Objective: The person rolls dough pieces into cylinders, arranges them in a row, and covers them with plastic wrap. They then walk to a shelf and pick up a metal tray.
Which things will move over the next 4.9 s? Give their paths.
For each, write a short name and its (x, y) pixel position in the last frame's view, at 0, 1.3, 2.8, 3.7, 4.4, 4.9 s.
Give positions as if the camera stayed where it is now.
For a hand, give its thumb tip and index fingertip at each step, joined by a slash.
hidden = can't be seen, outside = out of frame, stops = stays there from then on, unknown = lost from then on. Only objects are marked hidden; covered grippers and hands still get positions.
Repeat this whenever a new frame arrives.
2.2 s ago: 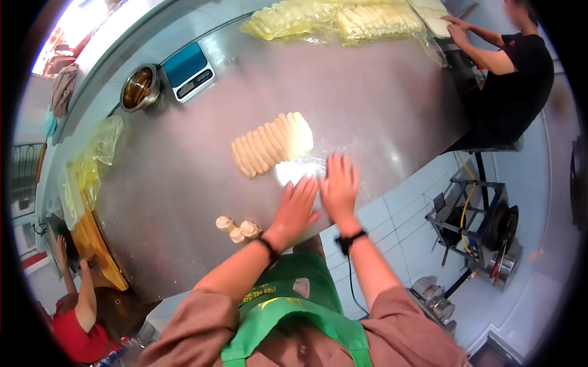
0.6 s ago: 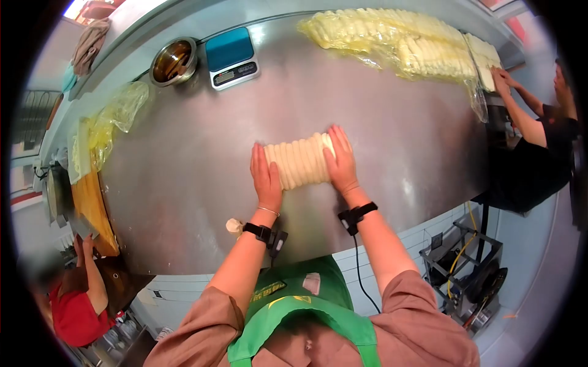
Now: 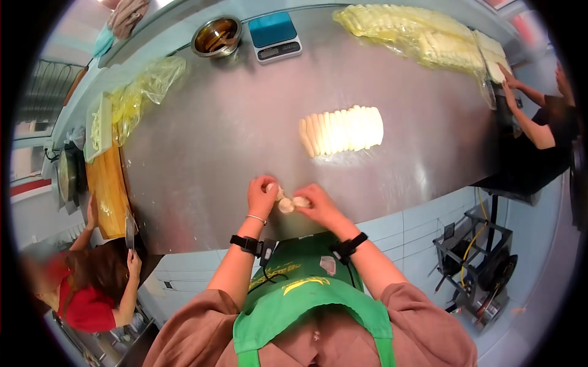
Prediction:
small dough piece: (277, 192) (333, 183) (336, 191) (364, 184) (364, 182) (343, 173)
small dough piece: (300, 202) (376, 172) (343, 189) (369, 179) (371, 179) (349, 173)
small dough piece: (286, 206) (286, 206) (289, 203) (316, 199) (326, 148) (323, 165)
left hand: (276, 182)/(271, 175) (366, 198)/(370, 169) (295, 203)/(288, 191) (323, 202)/(320, 174) (328, 138)/(321, 119) (321, 172)/(315, 154)
right hand: (299, 205)/(298, 189) (380, 163)/(394, 149) (331, 199)/(349, 175) (362, 191)/(376, 171) (364, 188)/(376, 175) (352, 172)/(363, 157)

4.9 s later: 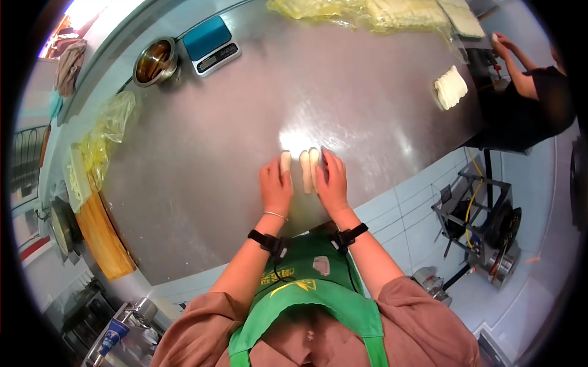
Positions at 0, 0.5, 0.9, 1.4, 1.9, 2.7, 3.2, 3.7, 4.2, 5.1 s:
small dough piece: (306, 171) (317, 161) (418, 102) (432, 95) hidden hidden hidden hidden hidden hidden
small dough piece: (314, 168) (323, 159) (422, 100) (435, 93) hidden hidden hidden hidden hidden hidden
small dough piece: (286, 165) (313, 164) (418, 101) (433, 94) hidden hidden hidden hidden hidden hidden
yellow plastic sheet: (95, 154) (95, 154) (95, 154) (95, 154) (95, 154) (95, 154) (95, 154) (84, 163) (88, 172) (127, 225)
clear plastic bag: (118, 115) (118, 115) (118, 115) (118, 115) (118, 115) (118, 115) (118, 115) (95, 140) (104, 144) (119, 176)
left hand: (285, 173)/(275, 156) (324, 169)/(312, 153) (423, 113)/(412, 98) (425, 105)/(422, 87) (373, 140)/(363, 133) (316, 337)/(317, 337) (253, 323)/(253, 321) (215, 312)/(216, 310) (177, 298)/(177, 294) (147, 240)/(149, 232)
right hand: (317, 166)/(325, 148) (328, 168)/(326, 148) (429, 106)/(426, 92) (442, 115)/(441, 109) (416, 154)/(412, 151) (261, 238)/(258, 231) (150, 164)/(154, 144) (96, 161)/(91, 149) (104, 168)/(104, 156) (119, 210)/(111, 196)

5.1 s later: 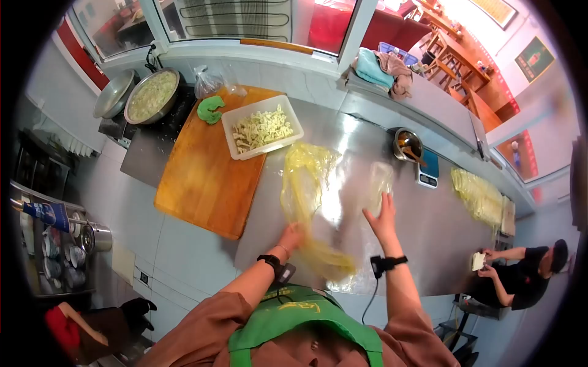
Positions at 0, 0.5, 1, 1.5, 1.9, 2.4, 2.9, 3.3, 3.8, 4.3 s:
yellow plastic sheet: (305, 202) (323, 214) (343, 198) (347, 229) (328, 241) (385, 239) (426, 245) (340, 242) (332, 263) (325, 250)
clear plastic bag: (379, 183) (378, 163) stops
left hand: (304, 228)/(304, 223) (270, 202)/(283, 202) (227, 139)/(245, 132) (254, 247)/(260, 247) (260, 255)/(262, 258) (259, 157)/(275, 153) (255, 135)/(269, 133) (242, 254)/(242, 254) (243, 230)/(246, 235) (248, 236)/(238, 226)
right hand: (371, 202)/(384, 192) (367, 198)/(361, 192) (454, 183)/(450, 175) (412, 273)/(414, 258) (386, 277)/(388, 272) (477, 245)/(476, 238) (507, 252)/(509, 236) (418, 299)/(422, 295) (422, 277)/(425, 274) (389, 263)/(395, 263)

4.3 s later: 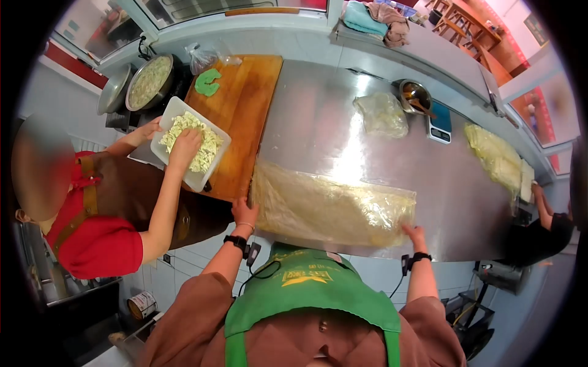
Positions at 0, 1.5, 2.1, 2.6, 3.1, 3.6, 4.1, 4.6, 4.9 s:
yellow plastic sheet: (333, 209) (339, 207) (357, 182) (378, 121) (391, 183) (352, 213) (355, 214) (382, 222) (421, 235)
clear plastic bag: (381, 115) (381, 115) (381, 115) (399, 111) (344, 176) (334, 191) (323, 194) (354, 184) (362, 208)
left hand: (253, 200)/(243, 191) (323, 209)/(320, 205) (354, 212)/(362, 201) (320, 190)/(322, 186) (331, 153)/(315, 147) (329, 183)/(319, 184) (321, 186)/(327, 173) (342, 186)/(350, 171) (350, 188)/(359, 171)
right hand: (403, 224)/(409, 224) (352, 217)/(352, 210) (356, 185)/(356, 179) (380, 120)/(382, 113) (397, 183)/(390, 173) (357, 209)/(353, 202) (365, 211)/(355, 208) (389, 221)/(382, 213) (424, 238)/(417, 226)

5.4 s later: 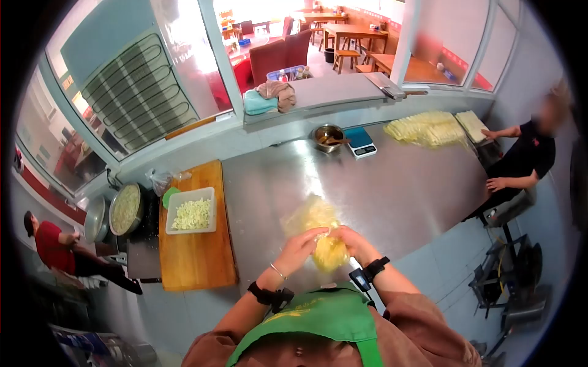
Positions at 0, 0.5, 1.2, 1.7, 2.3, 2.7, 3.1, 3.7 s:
yellow plastic sheet: (329, 248) (318, 224) (413, 180) (312, 223) (314, 231) (307, 245) (317, 229) (316, 257)
clear plastic bag: (311, 217) (283, 230) (315, 244) (310, 215) (309, 225) (317, 240) (294, 229) (301, 253)
left hand: (315, 238)/(324, 225) (324, 253)/(329, 244) (312, 227)/(316, 219) (341, 244)/(353, 235) (311, 219)/(315, 213) (326, 234)/(332, 234) (276, 223)/(280, 218) (271, 233)/(271, 226)
right hand: (330, 229)/(322, 229) (318, 222)/(311, 222) (422, 179)/(417, 175) (334, 222)/(330, 222) (330, 234)/(331, 228) (332, 252)/(328, 249) (338, 246)/(336, 239) (345, 252)/(345, 248)

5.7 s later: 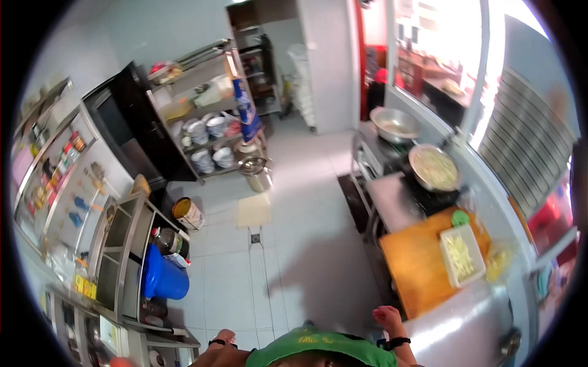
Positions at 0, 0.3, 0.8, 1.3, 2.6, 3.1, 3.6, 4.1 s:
left hand: (237, 331)/(237, 336) (237, 295)/(238, 295) (211, 263)/(213, 266) (194, 248)/(195, 250) (172, 60)/(171, 60) (173, 59)/(174, 59) (174, 61)/(174, 61) (174, 56)/(174, 57)
right hand: (384, 305)/(383, 305) (351, 259)/(349, 260) (340, 223)/(341, 225) (287, 145)/(286, 146) (228, 35)/(229, 36) (228, 36)/(229, 36) (227, 36)/(229, 35) (226, 28)/(227, 28)

